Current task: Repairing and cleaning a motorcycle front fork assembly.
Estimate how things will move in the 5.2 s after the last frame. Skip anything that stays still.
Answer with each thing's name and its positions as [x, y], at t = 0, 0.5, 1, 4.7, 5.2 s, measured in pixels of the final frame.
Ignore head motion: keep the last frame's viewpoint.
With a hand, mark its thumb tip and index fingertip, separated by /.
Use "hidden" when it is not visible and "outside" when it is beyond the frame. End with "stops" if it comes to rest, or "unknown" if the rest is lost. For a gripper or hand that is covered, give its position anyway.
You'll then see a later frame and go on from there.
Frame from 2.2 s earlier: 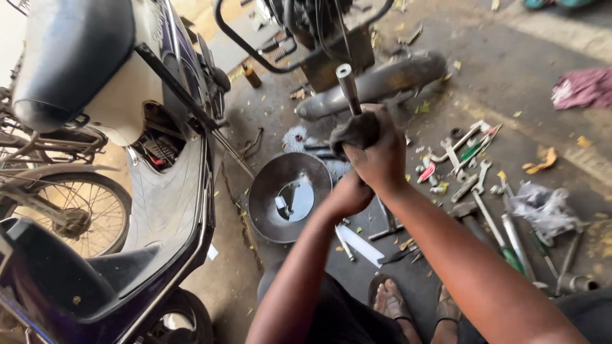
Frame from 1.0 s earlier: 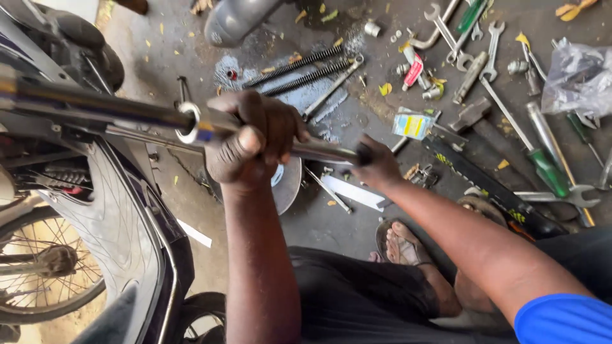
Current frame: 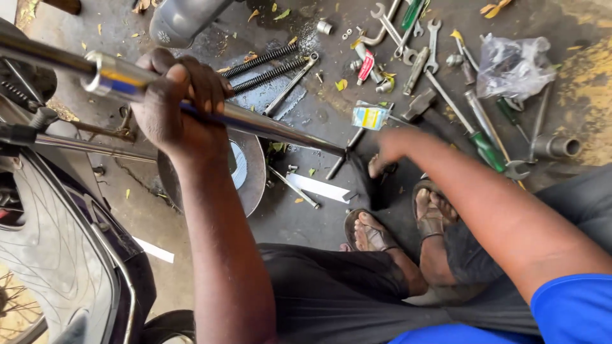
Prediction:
chrome inner fork tube: [215, 111] [222, 121] [255, 112] [297, 125] [300, 138]
black cleaning rag: [371, 182] [328, 184] stops
black outer fork leg with orange reflector: [421, 122] [413, 114] [417, 82] [271, 52] [248, 75]
steel T-handle wrench: [345, 154] [314, 185] [296, 196] [307, 153] [306, 153]
left hand: [180, 78]/[181, 100] [227, 91]/[218, 96] [281, 93]/[272, 107] [309, 86]/[302, 91] [313, 85]/[291, 49]
right hand: [378, 173]/[376, 140] [413, 137]/[418, 121] [385, 96]/[383, 49] outside unknown

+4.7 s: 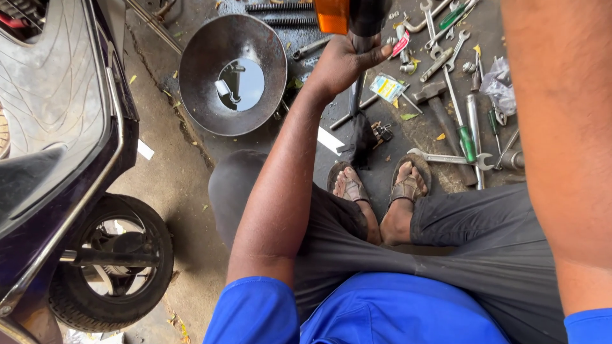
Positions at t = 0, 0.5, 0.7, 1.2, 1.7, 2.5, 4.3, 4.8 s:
chrome inner fork tube: [358, 84] [354, 97] [352, 96] [352, 91] hidden hidden [392, 74] [399, 83]
black cleaning rag: [359, 140] [359, 140] [359, 140] [359, 140] hidden hidden [457, 111] [442, 158]
black outer fork leg with orange reflector: [361, 13] [362, 6] [363, 3] outside [482, 63] [400, 249] [408, 52] [408, 44]
steel T-handle wrench: [353, 113] [352, 113] [351, 115] [350, 110] [345, 125] [330, 178] [388, 88] [396, 97]
small steel bolt: hidden hidden hidden hidden hidden hidden [348, 180] [394, 147]
left hand: [390, 52]/[376, 57] [398, 50]/[386, 17] [398, 50]/[384, 21] [378, 70]/[367, 55] [457, 133]/outside [446, 310]/[440, 288] [362, 50]/[349, 61] unknown

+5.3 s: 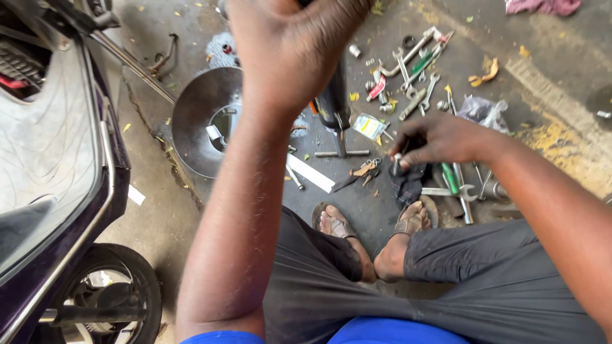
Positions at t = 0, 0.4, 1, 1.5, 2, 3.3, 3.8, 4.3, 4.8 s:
chrome inner fork tube: [340, 141] [315, 170] [308, 178] [306, 181] [307, 182] [307, 186] [310, 186] [260, 195] [292, 204]
black cleaning rag: [411, 182] [411, 182] [411, 182] [411, 182] [411, 182] [411, 182] [411, 182] [397, 169] [372, 59]
black outer fork leg with orange reflector: [332, 86] [301, 42] [304, 45] [300, 46] [299, 47] [298, 53] [303, 56] [266, 19] [301, 44]
steel T-handle wrench: [341, 154] [317, 184] [308, 191] [305, 194] [307, 197] [308, 202] [311, 201] [264, 212] [294, 227]
small steel bolt: [396, 163] [381, 176] [381, 182] [396, 161] [411, 140] [415, 123] [402, 102] [399, 82] [394, 44]
left hand: outside [365, 11]/outside [369, 28]/outside [369, 31]/outside [364, 31]/outside [361, 36]/outside [363, 32]/[327, 7] [347, 20]/outside [368, 35]/outside
right hand: [403, 167]/[393, 154] [394, 181]/[382, 168] [395, 188]/[388, 175] [404, 164]/[388, 143] [424, 135]/[410, 122] [428, 115]/[409, 106] [407, 103]/[401, 96] [408, 147]/[408, 135] [436, 11]/outside

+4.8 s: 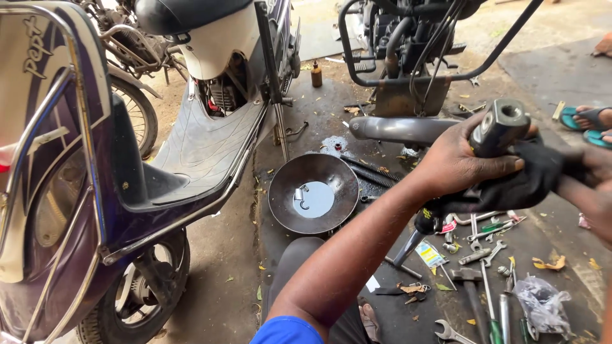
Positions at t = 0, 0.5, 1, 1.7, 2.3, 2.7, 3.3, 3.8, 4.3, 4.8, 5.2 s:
chrome inner fork tube: [406, 248] [408, 251] [413, 249] [421, 245] [423, 244] [424, 245] [419, 246] [417, 246] [423, 245] stops
black cleaning rag: [524, 180] [517, 206] [521, 206] [512, 209] [503, 220] [495, 199] [477, 210] [474, 211] [478, 207] [466, 206] [461, 213]
black outer fork leg with orange reflector: [471, 158] [477, 161] [470, 168] [470, 167] [469, 166] [470, 168] [462, 167] [462, 167] [464, 161] [458, 162] [455, 162]
steel T-handle wrench: [400, 266] [401, 269] [406, 268] [415, 259] [417, 257] [418, 257] [413, 260] [412, 259] [416, 261] stops
small steel bolt: [520, 185] [551, 135] [566, 149] [522, 166] hidden hidden hidden hidden hidden [574, 175] [491, 199]
left hand: [520, 169]/[520, 131] [520, 169]/[508, 125] [515, 175]/[508, 127] [517, 181]/[510, 137] [511, 178]/[506, 142] [509, 183]/[509, 144] [480, 192]/[494, 155] [488, 192]/[496, 153] [494, 185]/[498, 145] [486, 182]/[485, 152] [487, 180]/[484, 153]
right hand: [542, 186]/[539, 174] [542, 139]/[575, 119] [561, 157]/[567, 147] [546, 186]/[531, 168] [538, 158]/[538, 169] [526, 171]/[529, 178] [506, 190]/[521, 178] [518, 191]/[520, 181] [556, 183]/[547, 184] [588, 182]/[585, 175] [499, 206]/[502, 195]

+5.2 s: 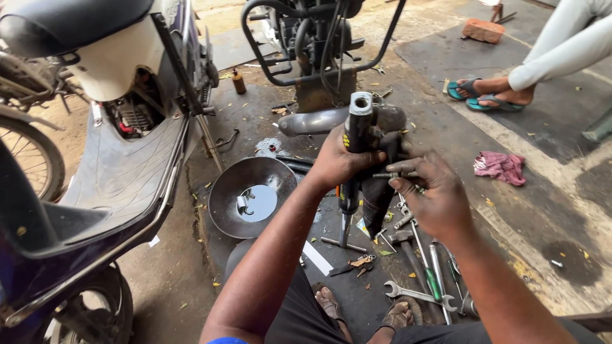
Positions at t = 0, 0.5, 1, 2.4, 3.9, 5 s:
chrome inner fork tube: [344, 229] [338, 231] [335, 228] hidden [309, 245] hidden
black cleaning rag: [379, 191] [351, 303] [351, 303] [351, 303] hidden hidden
black outer fork leg with orange reflector: [355, 147] [354, 149] [358, 143] [367, 133] [369, 161] [371, 158]
steel T-handle wrench: [343, 245] [336, 245] [332, 244] hidden [286, 262] [290, 261]
small steel bolt: [387, 175] [423, 139] [358, 101] hidden hidden hidden
L-shaped Allen key: [387, 243] [387, 243] [387, 243] hidden [300, 112] [252, 118]
left hand: [382, 158]/[376, 135] [384, 162]/[376, 145] [386, 154]/[378, 136] [388, 130]/[365, 121] [386, 162]/[364, 150] [388, 162]/[367, 148]
right hand: [394, 180]/[395, 169] [429, 136]/[420, 123] [368, 111]/[366, 95] [384, 265]/[389, 262] [396, 110]/[402, 102] [384, 100]/[378, 94]

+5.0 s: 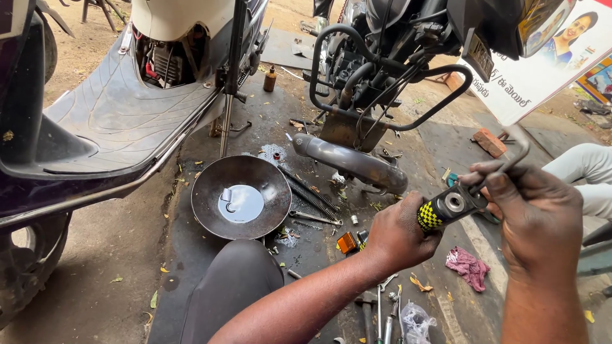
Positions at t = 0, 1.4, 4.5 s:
black outer fork leg with orange reflector: [423, 218] [420, 213] [442, 214]
steel T-handle wrench: [295, 274] [293, 272] [370, 285]
left hand: [437, 229]/[424, 207] [436, 221]/[422, 201] [508, 158]/[503, 176]
right hand: [489, 177]/[481, 169] [471, 176]/[482, 172] unknown

